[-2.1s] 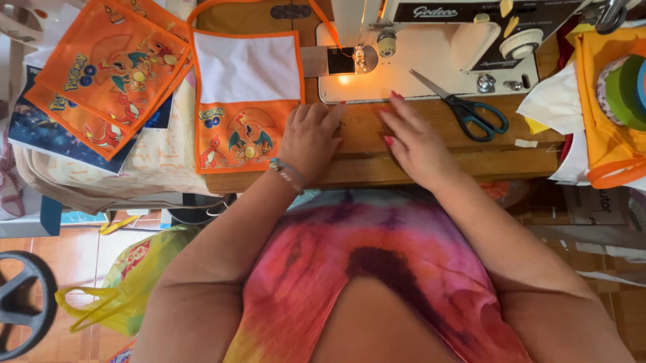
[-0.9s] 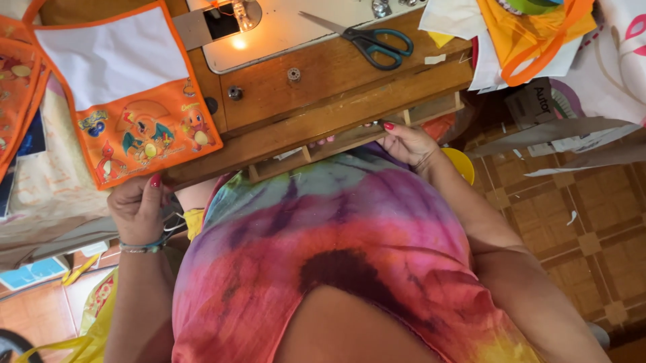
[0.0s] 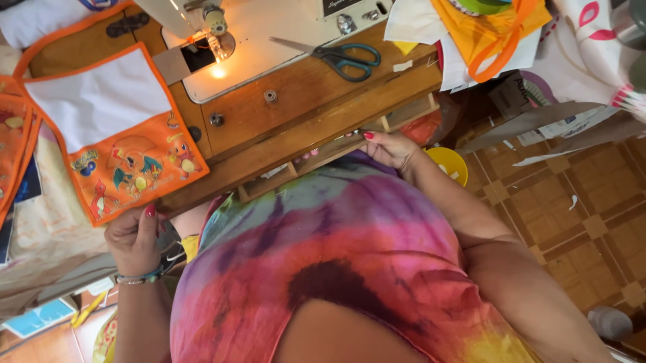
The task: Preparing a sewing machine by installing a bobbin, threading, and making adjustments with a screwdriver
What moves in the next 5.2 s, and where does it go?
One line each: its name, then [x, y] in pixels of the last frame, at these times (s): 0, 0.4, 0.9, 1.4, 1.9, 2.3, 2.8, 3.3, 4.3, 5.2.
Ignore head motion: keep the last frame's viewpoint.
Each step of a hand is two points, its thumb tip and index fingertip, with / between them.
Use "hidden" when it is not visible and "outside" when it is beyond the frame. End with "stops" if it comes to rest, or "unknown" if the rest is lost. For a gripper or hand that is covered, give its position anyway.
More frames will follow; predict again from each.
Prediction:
small metal bobbin case: hidden hidden hidden hidden [415, 120] [418, 120] [332, 140] [265, 159] [262, 170] [267, 168]
left hand: [151, 207]/[163, 219] [153, 206]/[166, 225] [156, 203]/[166, 214] [155, 205]/[166, 218] [157, 208]/[168, 222] [156, 209]/[167, 222] [228, 189]/[227, 179] [249, 166]/[247, 159] [252, 172]/[253, 164] [272, 179]/[258, 156]
right hand: [366, 136]/[346, 134] [364, 155]/[357, 154] [394, 144]/[400, 112] [408, 137]/[406, 112] [409, 128]/[404, 114] [410, 126]/[406, 117] [326, 147]/[318, 135] [277, 161]/[268, 143] [272, 167]/[261, 161] [279, 169]/[270, 155]

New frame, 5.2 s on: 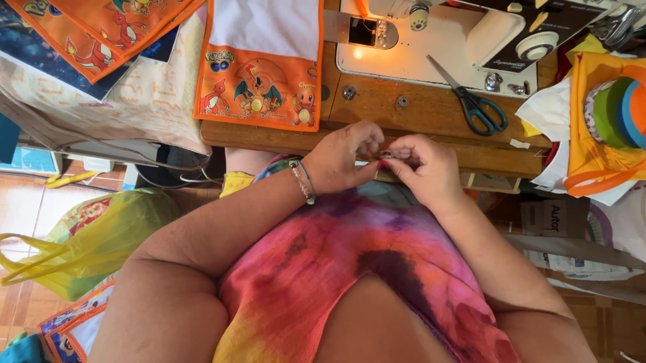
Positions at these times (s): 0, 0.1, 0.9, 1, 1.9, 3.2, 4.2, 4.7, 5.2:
scissors with black and teal handles: [467, 97] [467, 97] [462, 98] [462, 98] [480, 146] [424, 150] [427, 165] [423, 168] [426, 156]
small metal bobbin case: [382, 154] [384, 155] [358, 135] [359, 137] [362, 140] [366, 145] [367, 148] stops
left hand: [380, 165]/[383, 141] [382, 160]/[390, 141] [362, 138]/[367, 125] [364, 140]/[368, 130] [368, 145]/[366, 138] [367, 145]/[372, 140] [365, 151]/[374, 139] [366, 154]/[374, 141] [369, 157]/[375, 145]
right hand: [388, 161]/[390, 146] [388, 162]/[395, 146] [469, 117]/[472, 96] [473, 123]/[474, 101] [474, 159]/[488, 130] [422, 156]/[421, 142] [424, 164]/[419, 158] [418, 166]/[411, 161] [427, 158]/[417, 154]

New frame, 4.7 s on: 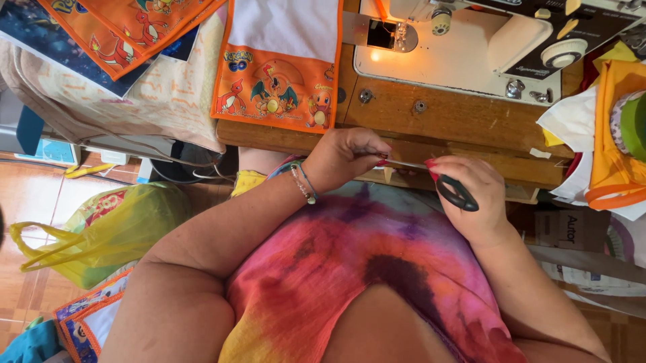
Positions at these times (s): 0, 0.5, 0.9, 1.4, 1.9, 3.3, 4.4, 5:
left hand: [381, 159]/[391, 146] [384, 162]/[391, 150] [386, 157]/[393, 147] [386, 157]/[389, 152] [385, 157]/[389, 151] [389, 156]/[391, 161] [388, 158]/[393, 159] [388, 164]/[395, 154]

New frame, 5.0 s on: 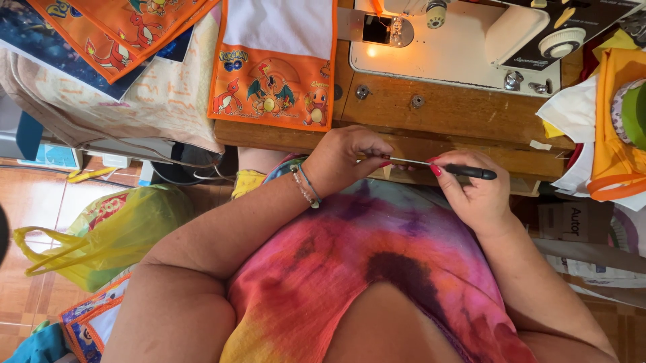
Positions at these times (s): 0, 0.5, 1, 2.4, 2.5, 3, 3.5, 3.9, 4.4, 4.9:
scissors with black and teal handles: [443, 167] [437, 171] [441, 168] [436, 168] [436, 168] [484, 121] [497, 104] [496, 93] [502, 95] [502, 95]
left hand: [386, 160]/[392, 150] [391, 158]/[395, 154] [386, 154]/[390, 155] [383, 155]/[386, 156] [384, 156]/[387, 157] [383, 152]/[384, 156] [386, 146]/[388, 143] [387, 140]/[392, 139] [389, 132]/[390, 140] [395, 133]/[388, 145]
right hand: [435, 164]/[436, 162] [430, 166]/[430, 164] [439, 170]/[435, 165] [433, 172]/[433, 164] [434, 171]/[433, 164] [489, 126]/[481, 111] [498, 119]/[493, 82] [491, 102]/[500, 78] [400, 148]/[399, 138] [401, 149]/[400, 143]

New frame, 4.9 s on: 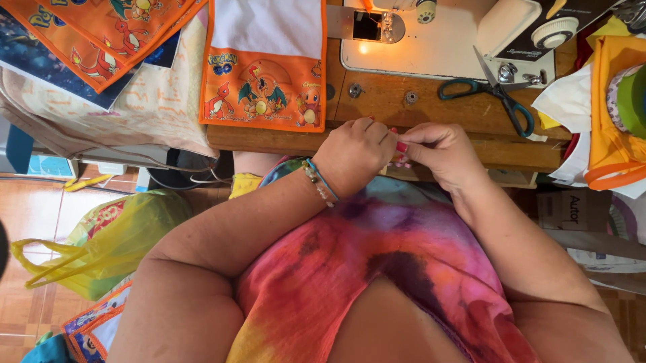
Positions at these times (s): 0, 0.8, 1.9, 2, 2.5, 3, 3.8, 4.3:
small metal bobbin case: hidden hidden [395, 150] [397, 154] [401, 158] [403, 163] [404, 168] [395, 161]
left hand: [389, 133]/[383, 145] [384, 140]/[383, 151] [389, 151]/[402, 142] [392, 153]/[404, 143] [396, 156]/[407, 152] [399, 161]/[408, 161] [398, 169]/[406, 166] [397, 162]/[405, 158]
right hand: [396, 147]/[396, 141] [397, 146]/[394, 146] [403, 159]/[406, 154] [407, 157]/[407, 156] [408, 157]/[410, 160] [408, 165]/[410, 169] [410, 173]/[408, 171] [418, 163]/[422, 155]

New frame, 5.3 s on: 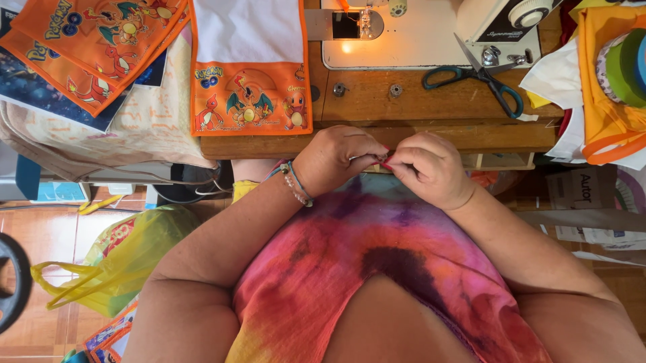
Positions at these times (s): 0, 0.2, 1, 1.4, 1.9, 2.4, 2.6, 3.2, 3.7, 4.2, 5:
left hand: [384, 157]/[388, 157] [384, 157]/[388, 157] [383, 157]/[384, 156] [380, 156]/[387, 150] [382, 163]/[388, 153] [383, 170]/[389, 161] [383, 165]/[389, 156] [375, 148]/[384, 144] [379, 156]/[387, 155] [378, 157]/[381, 155] [379, 159]/[382, 149]
right hand: [389, 157]/[391, 159] [390, 159]/[390, 158] [391, 161]/[394, 160] [407, 147]/[411, 149] [392, 155]/[379, 157] [394, 160]/[385, 156] [399, 160]/[392, 153] [399, 153]/[392, 150] [406, 144]/[400, 149] [392, 146]/[386, 150] [394, 148]/[388, 148]

